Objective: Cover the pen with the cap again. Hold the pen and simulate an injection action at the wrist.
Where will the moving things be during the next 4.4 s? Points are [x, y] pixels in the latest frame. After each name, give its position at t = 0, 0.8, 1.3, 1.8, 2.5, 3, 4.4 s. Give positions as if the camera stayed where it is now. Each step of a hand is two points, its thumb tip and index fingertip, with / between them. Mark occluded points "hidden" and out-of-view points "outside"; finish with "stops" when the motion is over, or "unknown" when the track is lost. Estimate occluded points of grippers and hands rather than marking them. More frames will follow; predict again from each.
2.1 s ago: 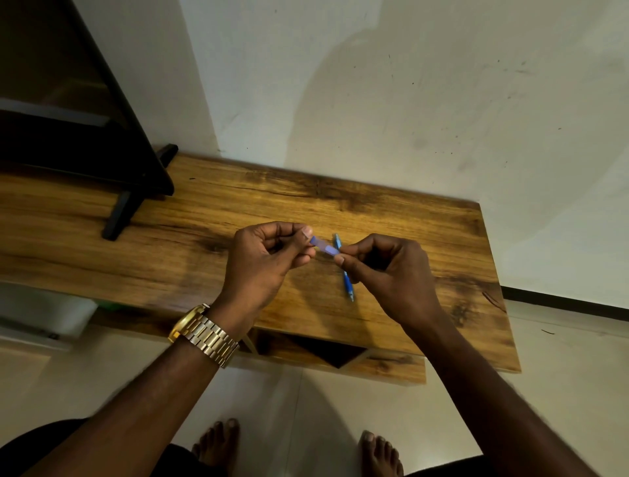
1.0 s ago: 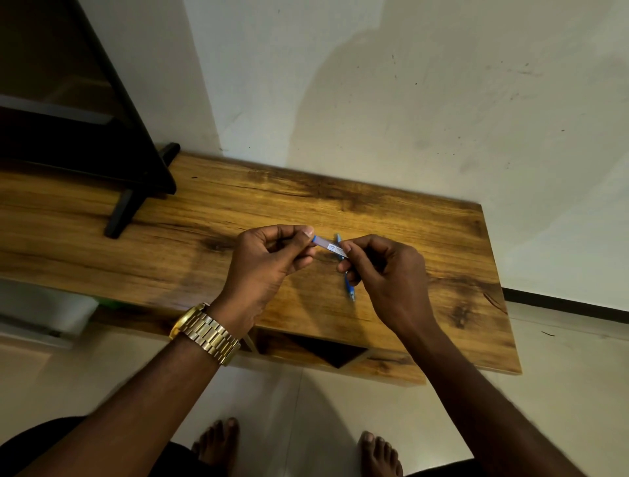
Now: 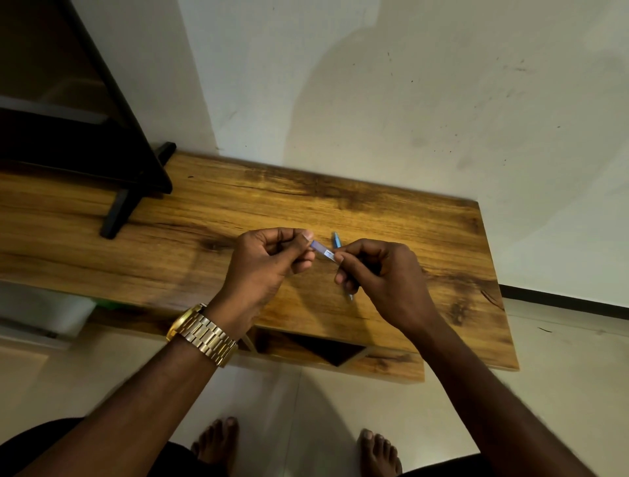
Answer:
small lead refill case with blue cap: [325, 252] [324, 242] [340, 245] [334, 255] [373, 254] stops
blue mechanical pencil: [343, 267] [343, 267] [343, 267] [343, 267] [343, 267] [343, 267] [298, 252]
left hand: [308, 235]/[309, 235] [303, 227]/[305, 221] [314, 243]/[316, 233] [318, 247]/[318, 238] [313, 278]/[295, 229] [307, 268]/[288, 221] [256, 199]/[274, 228]
right hand: [342, 254]/[335, 256] [339, 251]/[334, 247] [351, 244]/[345, 244] [344, 257]/[340, 261] [376, 254]/[378, 261] [403, 265]/[421, 238] [328, 255]/[335, 257]

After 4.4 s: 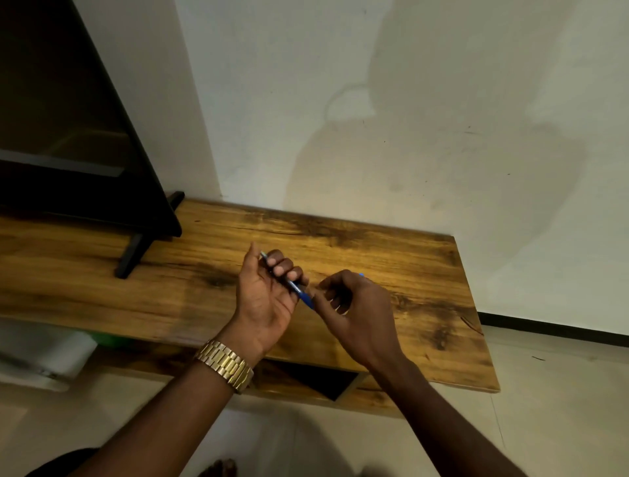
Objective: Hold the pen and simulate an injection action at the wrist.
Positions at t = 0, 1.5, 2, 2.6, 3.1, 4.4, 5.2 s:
blue mechanical pencil: [293, 285] [264, 277] [263, 275] [270, 276] stops
left hand: [257, 240]/[273, 265] [227, 240]/[240, 266] [226, 238]/[239, 263] [236, 235]/[250, 264] [240, 234]/[255, 264] stops
right hand: [319, 287]/[325, 289] [376, 256]/[348, 270] [376, 258]/[347, 272] stops

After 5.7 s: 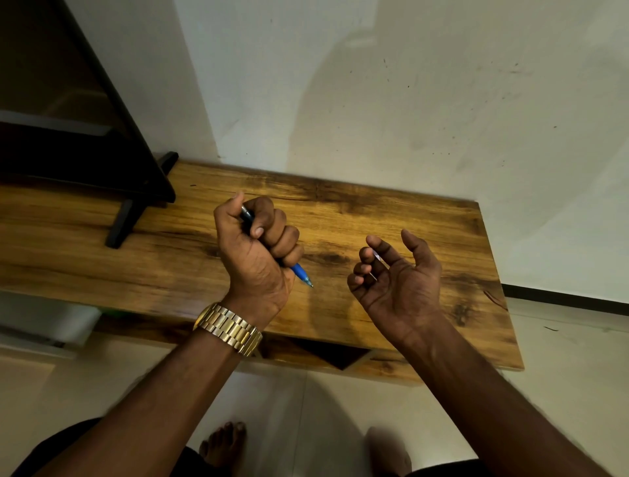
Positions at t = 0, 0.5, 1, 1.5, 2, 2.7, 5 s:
blue mechanical pencil: [277, 246] [276, 247] [267, 244] [271, 244] [276, 243] [286, 236] [300, 239]
left hand: [246, 193]/[263, 234] [239, 196]/[256, 233] [228, 199]/[242, 229] [233, 198]/[247, 229] [237, 194]/[250, 225] [245, 191]/[257, 221] [257, 184]/[272, 220]
right hand: [394, 231]/[363, 243] [391, 232]/[362, 245] [348, 251]/[314, 274] [362, 247]/[320, 268] [380, 232]/[309, 247] [398, 229]/[326, 238] [311, 315]/[307, 273]

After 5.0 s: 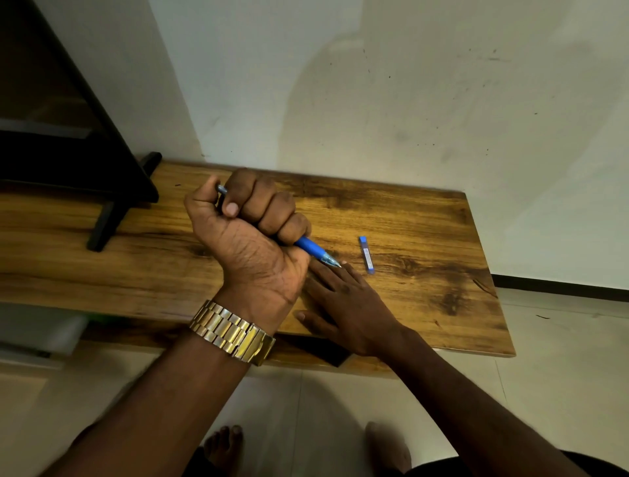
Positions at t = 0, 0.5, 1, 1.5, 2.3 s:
blue mechanical pencil: [280, 227] [275, 231] [283, 237] [295, 243] [311, 239]
left hand: [233, 172]/[248, 207] [230, 185]/[241, 215] [244, 191]/[249, 217] [261, 194]/[263, 222] [313, 236]/[327, 239]
right hand: [300, 310]/[295, 269] [361, 261]/[355, 276] [348, 293]/[370, 306] [341, 290]/[363, 304] [335, 277]/[339, 278]

